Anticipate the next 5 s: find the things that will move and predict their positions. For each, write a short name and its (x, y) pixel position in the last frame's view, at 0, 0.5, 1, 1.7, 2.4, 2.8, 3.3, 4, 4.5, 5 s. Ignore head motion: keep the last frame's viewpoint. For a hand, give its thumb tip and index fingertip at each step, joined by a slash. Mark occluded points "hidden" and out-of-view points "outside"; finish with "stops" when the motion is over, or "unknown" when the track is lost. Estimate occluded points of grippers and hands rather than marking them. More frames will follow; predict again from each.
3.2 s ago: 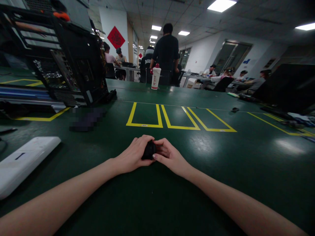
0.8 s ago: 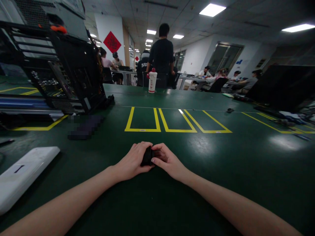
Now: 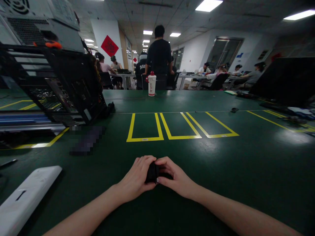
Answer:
right hand: (158, 182)/(155, 166) (159, 178)/(155, 163) (158, 178)/(155, 163) (159, 182)/(155, 167) (158, 179)/(156, 168) (158, 182)/(155, 167) (159, 181)/(155, 167) (158, 180)/(156, 171) (159, 180)/(156, 170) (161, 173)/(161, 162)

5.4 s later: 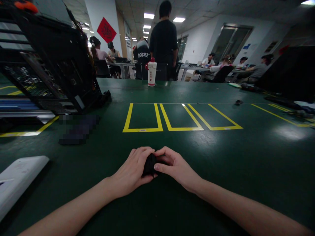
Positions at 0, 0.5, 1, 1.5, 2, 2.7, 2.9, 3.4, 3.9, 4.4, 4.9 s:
right hand: (156, 166)/(155, 156) (154, 170)/(155, 159) (154, 168)/(153, 162) (155, 167)/(155, 163) (155, 174)/(154, 161) (155, 167)/(155, 161) stops

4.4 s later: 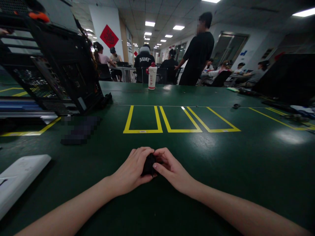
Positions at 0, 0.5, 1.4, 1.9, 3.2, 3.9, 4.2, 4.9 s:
right hand: (154, 165)/(152, 157) (154, 166)/(153, 158) (154, 171)/(153, 160) (155, 172)/(154, 160) (154, 168)/(153, 157) stops

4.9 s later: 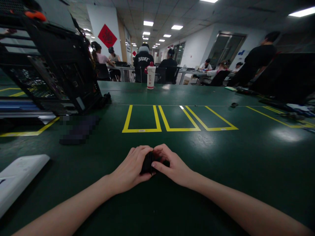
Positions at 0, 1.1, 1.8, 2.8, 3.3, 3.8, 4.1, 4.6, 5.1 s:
right hand: (153, 164)/(151, 154) (153, 165)/(151, 156) (154, 166)/(151, 155) (154, 166)/(150, 154) (153, 166)/(151, 154) (154, 166)/(151, 154) (155, 169)/(152, 160) (155, 166)/(151, 159) (155, 171)/(152, 159)

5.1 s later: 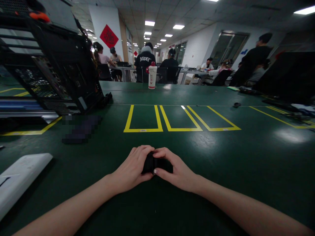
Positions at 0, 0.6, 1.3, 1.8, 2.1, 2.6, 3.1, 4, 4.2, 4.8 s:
right hand: (157, 171)/(153, 159) (157, 166)/(154, 159) (155, 164)/(153, 153) (155, 163)/(154, 155) (156, 167)/(153, 155) (156, 163)/(153, 154) (155, 166)/(154, 156) (157, 165)/(157, 151) (154, 167)/(154, 155) (154, 171)/(153, 156)

